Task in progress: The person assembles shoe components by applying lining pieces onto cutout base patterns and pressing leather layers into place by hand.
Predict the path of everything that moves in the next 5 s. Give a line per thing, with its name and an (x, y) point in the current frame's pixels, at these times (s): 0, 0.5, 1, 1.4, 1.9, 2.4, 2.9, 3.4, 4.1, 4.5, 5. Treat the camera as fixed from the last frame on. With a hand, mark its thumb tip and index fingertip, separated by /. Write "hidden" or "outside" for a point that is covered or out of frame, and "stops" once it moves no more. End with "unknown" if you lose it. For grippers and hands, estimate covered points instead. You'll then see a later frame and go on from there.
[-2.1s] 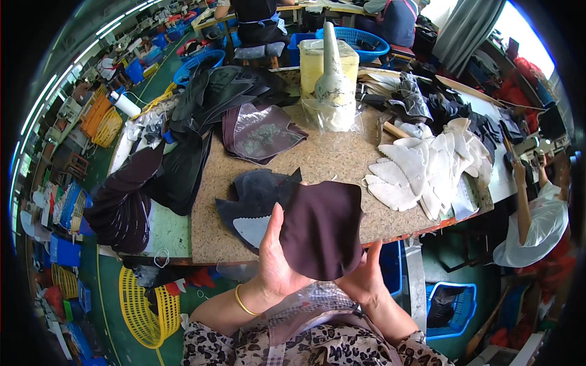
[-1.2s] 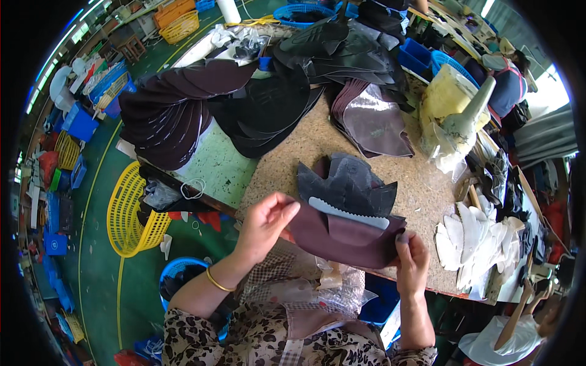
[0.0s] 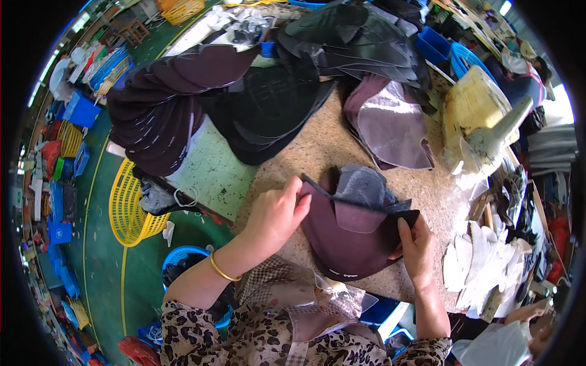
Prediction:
maroon fabric lining piece: (353, 236) (351, 233) (356, 231) (353, 224) (355, 221) (349, 223) (355, 238) stops
black leather shoe vamp: (267, 108) (267, 108) (267, 108) (267, 108) (267, 108) (267, 108) (283, 97) (324, 165) (317, 191) (310, 183) (305, 169)
bunch of black leather vamps: hidden hidden hidden hidden hidden hidden hidden hidden (241, 143) (247, 146) (186, 85)
left hand: (308, 200)/(300, 202) (338, 297)/(353, 268) (341, 251)/(361, 223) (355, 194)/(364, 171) (355, 181)/(369, 168) (329, 152)/(342, 129) (270, 100)/(268, 97) (284, 182)/(291, 155) (286, 210)/(301, 190) (227, 181)/(229, 164) (141, 81)/(140, 60)
right hand: (401, 220)/(403, 226) (406, 213)/(412, 207) (368, 260)/(369, 241) (366, 261)/(367, 241) (373, 260)/(366, 231) (366, 261)/(363, 219) (279, 179)/(281, 144) (438, 215)/(441, 204) (311, 161)/(313, 120) (314, 152)/(315, 131) (295, 132)/(298, 79)

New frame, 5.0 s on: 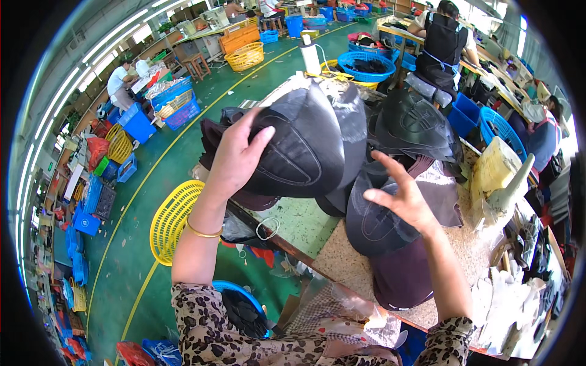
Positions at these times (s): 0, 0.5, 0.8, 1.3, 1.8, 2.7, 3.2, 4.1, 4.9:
black leather shoe vamp: (379, 220) (379, 220) (379, 220) (379, 220) (379, 220) (379, 220) (379, 220) (379, 220) (416, 264)
bunch of black leather vamps: (298, 142) (358, 176) (422, 141) (428, 156) (412, 170) (374, 156) (401, 103) (403, 110) (403, 110)
left hand: (275, 129)/(271, 110) (317, 136)/(317, 118) (331, 191)/(327, 176) (342, 211)/(345, 181) (325, 193)/(336, 182) (335, 173)/(332, 163) (391, 103)/(384, 90) (385, 323)/(409, 301) (389, 306)/(410, 290)
right hand: (371, 193)/(376, 155) (398, 188)/(395, 180) (450, 174)/(450, 164) (455, 196)/(455, 187) (440, 196)/(440, 188) (399, 187)/(393, 181) (452, 254)/(448, 248) (489, 281)/(491, 284) (485, 301)/(490, 300)

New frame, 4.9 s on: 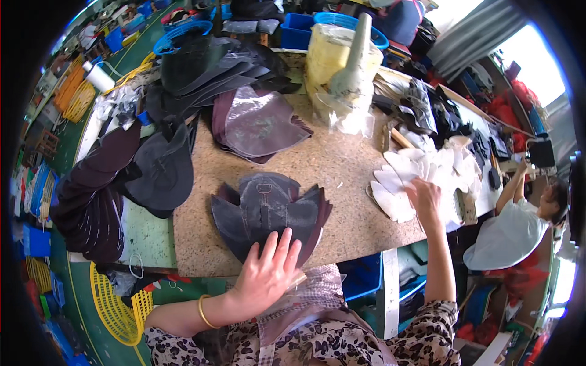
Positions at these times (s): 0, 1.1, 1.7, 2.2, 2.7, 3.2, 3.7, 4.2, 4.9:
white serrated toe reinforcement: (398, 188) (387, 204) (342, 199) (383, 247) (323, 228) (278, 234) (285, 245) (278, 251) (281, 246)
tan backing paper: hidden (370, 210) (308, 181) (348, 239) (305, 272) stops
left hand: (286, 263)/(293, 236) (387, 203)/(385, 198) (373, 221)/(373, 223) (355, 236)/(362, 234) (323, 229)/(328, 206) (248, 225)/(238, 221) (258, 237)/(248, 231) (252, 259)/(256, 248) (275, 314)/(279, 309)
right hand: (406, 187)/(411, 183) (406, 208)/(407, 198) (376, 229)/(378, 215) (403, 225)/(390, 221) (393, 239)/(408, 207) (301, 216)/(304, 195) (309, 230)/(309, 207) (302, 255)/(285, 246) (265, 145)/(265, 142)

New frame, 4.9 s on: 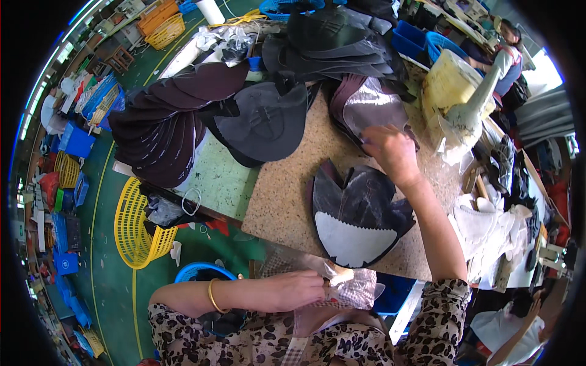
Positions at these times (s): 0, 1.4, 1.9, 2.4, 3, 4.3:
maroon fabric lining piece: (375, 112) (370, 114) (374, 114) (383, 109) (428, 109) (478, 181)
left hand: (313, 303)/(319, 298) (335, 129)/(337, 123) (334, 131)/(341, 124) (344, 128)/(350, 121) (347, 118)/(340, 111) (471, 192)/(472, 180)
right hand: (369, 139)/(371, 137) (363, 126)/(362, 122) (363, 126)/(363, 122) (371, 123)/(369, 121) (452, 98)/(446, 97) (473, 190)/(475, 183)

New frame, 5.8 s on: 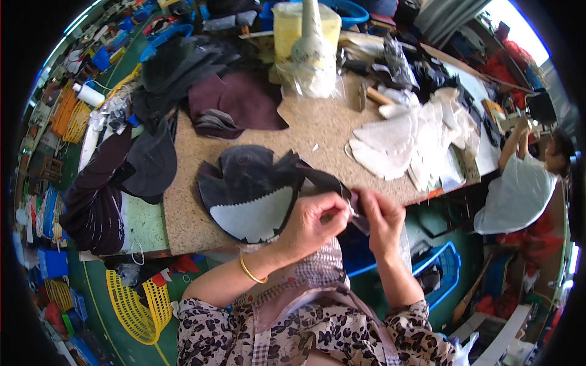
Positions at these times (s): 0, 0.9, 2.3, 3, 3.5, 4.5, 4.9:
maroon fabric lining piece: (334, 190) (343, 195) (344, 204) (319, 226) (268, 285) (259, 207) (255, 206)
clear plastic backing film: (350, 209) (357, 207) (242, 271) (230, 264) stops
left hand: (348, 207)/(346, 210) (355, 216)/(353, 219) (221, 279)/(236, 262) (280, 202)/(299, 179) (221, 287)/(223, 272) (216, 190)/(210, 199) (253, 236)/(252, 226)
right hand: (360, 198)/(355, 187) (362, 202)/(359, 193) (357, 182)/(355, 188) (376, 223)/(338, 205) (343, 256)/(330, 246) (308, 179)/(310, 181) (302, 179)/(305, 181)

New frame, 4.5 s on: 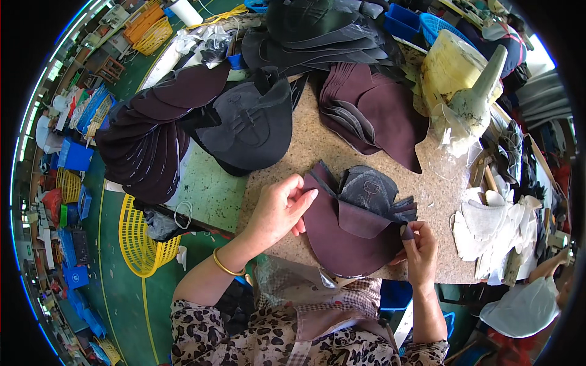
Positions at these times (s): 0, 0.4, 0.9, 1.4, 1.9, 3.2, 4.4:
maroon fabric lining piece: (353, 234) (350, 233) (366, 236) (352, 235) (349, 226) (404, 233) hidden
black leather shoe vamp: (247, 124) (247, 124) (247, 124) (247, 124) (247, 124) (363, 202) (356, 208)
white serrated toe reinforcement: hidden hidden hidden hidden hidden (459, 226) (447, 211)
left hand: (314, 194)/(303, 201) (339, 265)/(345, 258) (347, 259)/(371, 233) (364, 208)/(392, 179) (359, 199)/(378, 176) (366, 272)/(381, 248) (458, 247)/(456, 246)
right hand: (405, 228)/(404, 228) (402, 226)/(401, 226) (385, 263)/(387, 249) (372, 258)/(374, 247) (371, 258)/(370, 221) (461, 213)/(465, 214) (457, 252)/(467, 237)

